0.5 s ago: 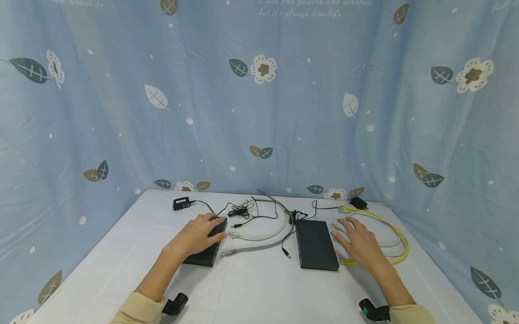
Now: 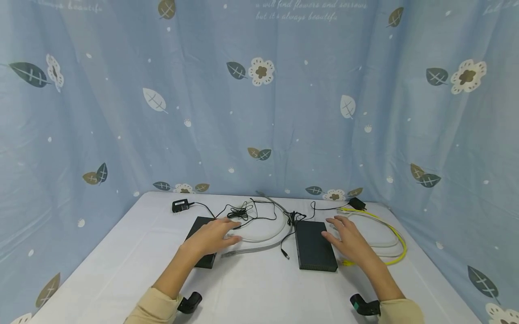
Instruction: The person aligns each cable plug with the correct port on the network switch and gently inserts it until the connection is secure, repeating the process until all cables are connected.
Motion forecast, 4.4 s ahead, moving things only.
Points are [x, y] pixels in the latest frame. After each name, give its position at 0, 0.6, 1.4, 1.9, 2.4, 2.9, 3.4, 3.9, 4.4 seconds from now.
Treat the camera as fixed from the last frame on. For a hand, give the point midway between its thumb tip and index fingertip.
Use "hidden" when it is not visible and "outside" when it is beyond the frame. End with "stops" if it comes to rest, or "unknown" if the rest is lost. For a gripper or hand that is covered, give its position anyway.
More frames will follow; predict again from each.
left hand: [239, 234] [257, 237] [279, 249] [286, 252] [284, 255] [283, 255] [282, 254] [283, 252] [287, 252]
right hand: [325, 228] [319, 233] [312, 242] [312, 245] [311, 254] stops

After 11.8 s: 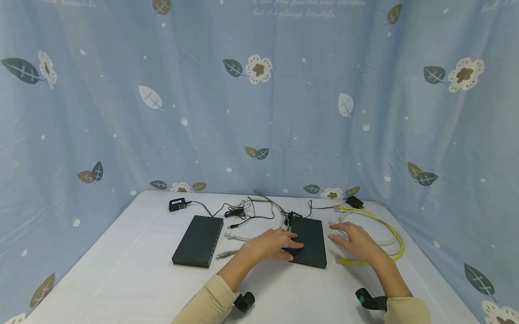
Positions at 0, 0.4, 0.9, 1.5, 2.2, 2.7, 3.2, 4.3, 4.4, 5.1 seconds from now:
left hand: [297, 256] [291, 255] [308, 256] [317, 254] [313, 255] [307, 255] [306, 255] stops
right hand: [329, 234] [338, 235] [341, 236] [346, 238] [348, 239] [348, 241] [352, 241] [343, 246] stops

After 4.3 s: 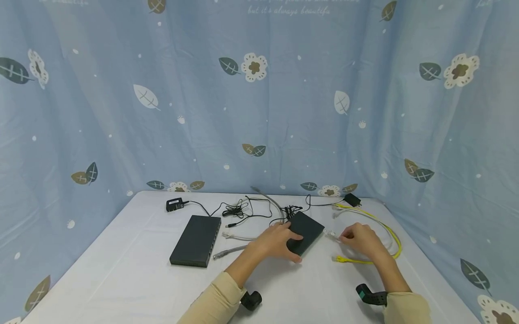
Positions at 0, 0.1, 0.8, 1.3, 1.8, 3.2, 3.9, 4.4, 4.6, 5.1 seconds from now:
right hand: [341, 243] [340, 244] [338, 246] [336, 245] [336, 245] [336, 244] [334, 246] [330, 243] stops

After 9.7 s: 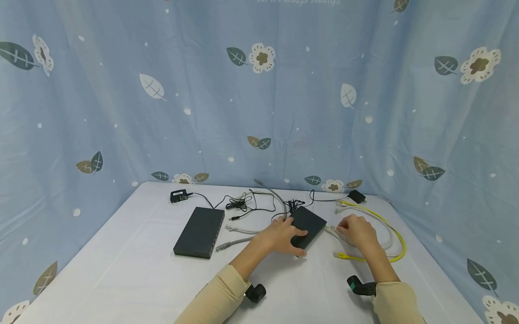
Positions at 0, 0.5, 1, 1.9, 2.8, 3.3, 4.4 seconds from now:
right hand: [339, 232] [341, 236] [342, 233] [341, 222] [335, 229] [332, 236] [328, 241]

